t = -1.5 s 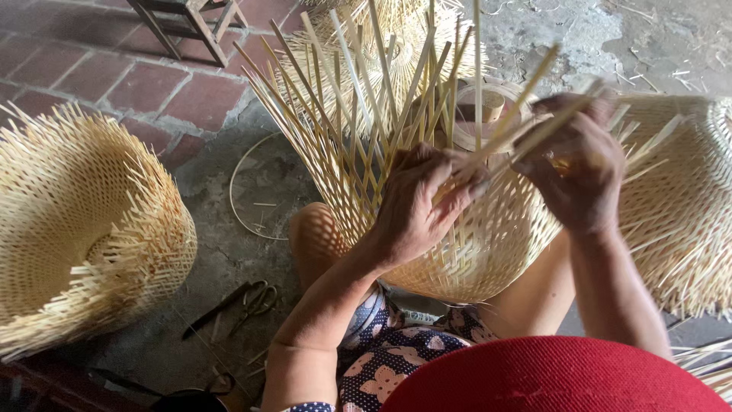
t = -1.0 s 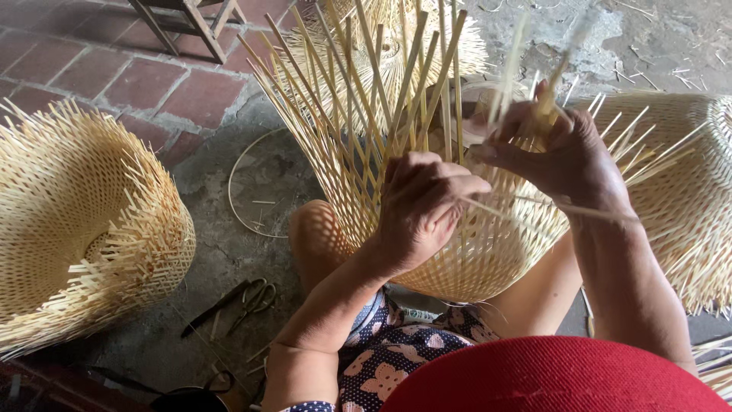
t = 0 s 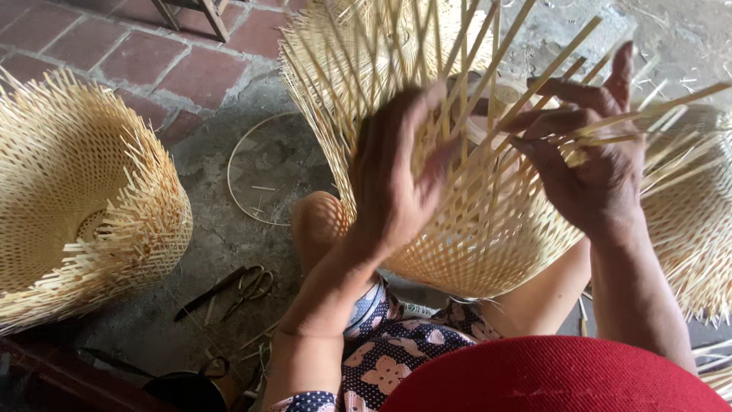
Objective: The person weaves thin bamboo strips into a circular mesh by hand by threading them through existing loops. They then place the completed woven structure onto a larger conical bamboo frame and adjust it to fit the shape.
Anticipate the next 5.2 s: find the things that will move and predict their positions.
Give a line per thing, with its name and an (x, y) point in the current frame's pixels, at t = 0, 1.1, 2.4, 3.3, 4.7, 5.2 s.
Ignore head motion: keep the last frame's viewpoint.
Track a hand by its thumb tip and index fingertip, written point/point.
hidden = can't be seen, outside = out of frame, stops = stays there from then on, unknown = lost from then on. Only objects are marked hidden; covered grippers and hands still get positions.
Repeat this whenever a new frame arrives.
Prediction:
woven bamboo mesh with center hole: (463, 183) (484, 172) (479, 179) (445, 178) (520, 141) (499, 89)
left hand: (452, 138)/(431, 107) (499, 204)/(488, 186) (487, 181)/(485, 166) (454, 144)/(445, 129) (504, 208)/(497, 171) (499, 139)/(500, 97)
right hand: (520, 128)/(522, 134) (558, 139)/(544, 124) (500, 156)/(507, 149) (498, 130)/(505, 128) (570, 195)/(571, 187) (659, 167)/(661, 176)

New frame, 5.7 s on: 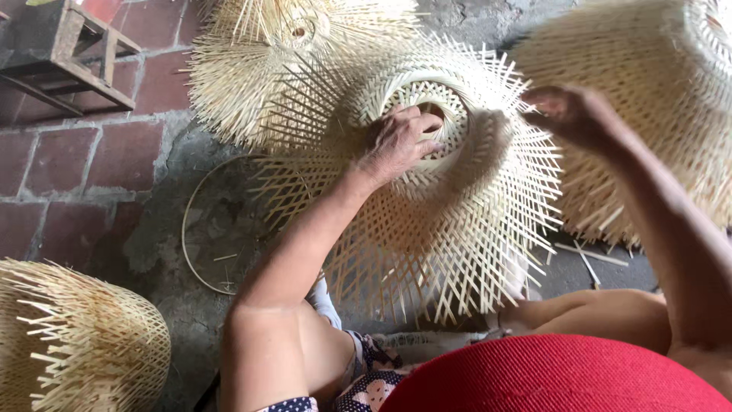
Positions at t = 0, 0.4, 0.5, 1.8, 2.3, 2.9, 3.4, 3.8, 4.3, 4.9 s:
woven bamboo mesh with center hole: (417, 160) (419, 142) (414, 133) (424, 175) (424, 175) (424, 175) (423, 161) (412, 153) (438, 176) (432, 168)
short bamboo pin: hidden hidden hidden hidden hidden hidden (507, 170) (528, 106) (442, 188) (382, 91)
left hand: (441, 150)/(438, 126) (416, 179)/(401, 103) (415, 177)/(400, 100) (379, 158)/(378, 119) (301, 156)/(302, 131) (358, 170)/(359, 149) (417, 188)/(428, 171) (396, 127)/(378, 87) (427, 116)/(435, 95) (383, 111)/(386, 138)
right hand: (520, 118)/(521, 96) (469, 150)/(477, 98) (467, 147)/(476, 97) (557, 196)/(568, 163) (585, 271)/(581, 261) (589, 245)/(585, 233) (547, 188)/(538, 179) (545, 149)/(535, 150) (471, 197)/(470, 186) (482, 166)/(497, 95)

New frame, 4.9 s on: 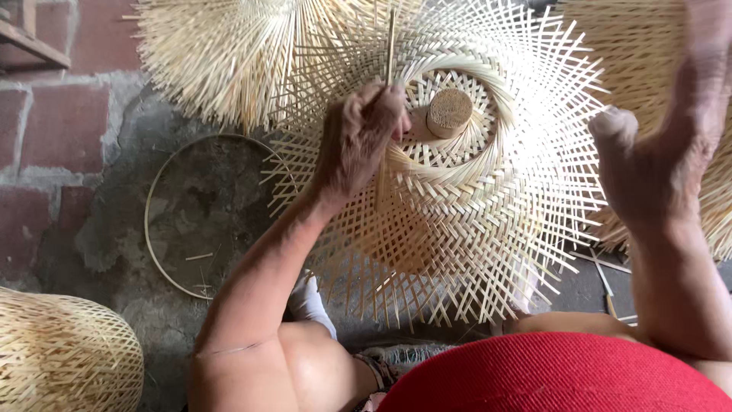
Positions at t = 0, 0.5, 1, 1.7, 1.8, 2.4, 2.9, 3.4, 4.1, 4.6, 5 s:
woven bamboo mesh with center hole: (440, 149) (440, 149) (440, 149) (455, 154) (455, 152) (456, 149) (448, 146) stops
thin bamboo hoop: (224, 216) (224, 216) (224, 216) (224, 216) (224, 216) (224, 216) (224, 216) (224, 216) (224, 216) (224, 216) (248, 232)
short bamboo pin: (390, 63) (392, 173) (481, 120) (520, 158) (517, 155) (501, 161) (496, 170) (485, 167) (463, 125) (468, 160) (468, 160)
left hand: (391, 94)/(392, 126) (410, 115)/(399, 147) (479, 135)/(487, 148) (458, 171)/(439, 78) (457, 171)/(438, 79) (460, 171)/(439, 80) (452, 172)/(408, 74) (456, 173)/(404, 69) (463, 173)/(420, 71) (270, 241)/(258, 226) (286, 283)/(281, 284)
right hand: (511, 162)/(544, 71) (498, 142)/(550, 81) (482, 184)/(468, 153) (553, 186)/(550, 181) (547, 184)/(542, 179) (526, 181)/(518, 198) (521, 212)/(525, 219) (517, 202)/(516, 207) (504, 180)/(520, 180) (628, 159)/(625, 173) (549, 157)/(550, 153)

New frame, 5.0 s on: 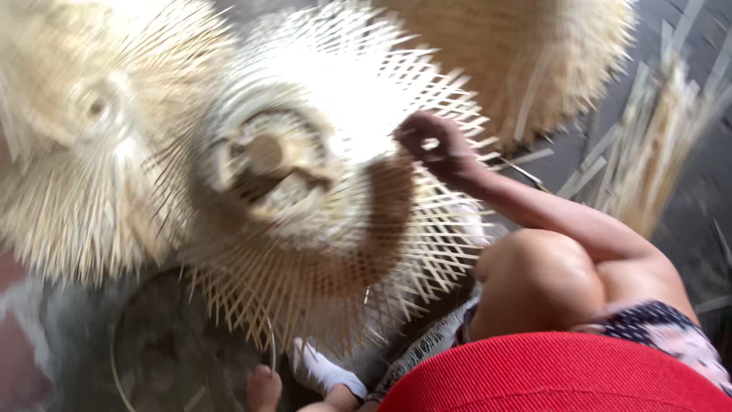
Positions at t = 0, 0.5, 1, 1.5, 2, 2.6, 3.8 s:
woven bamboo mesh with center hole: (315, 172) (315, 172) (315, 172) (315, 172) (346, 200) (350, 192) (367, 195)
thin bamboo hoop: (194, 349) (181, 329) (148, 280) (322, 194) (340, 189) (349, 187) hidden
left hand: (280, 361)/(276, 365) (314, 333)/(315, 327) (279, 305)/(295, 288) (263, 308)/(236, 282) (255, 269)/(224, 262) (257, 295)/(244, 276) (230, 255)/(230, 244)
right hand: (397, 139)/(396, 134) (374, 171)/(375, 161) (534, 108)/(521, 111) (450, 103)/(455, 82) (453, 119)/(444, 103) (454, 109)/(460, 93) (417, 91)/(405, 84)

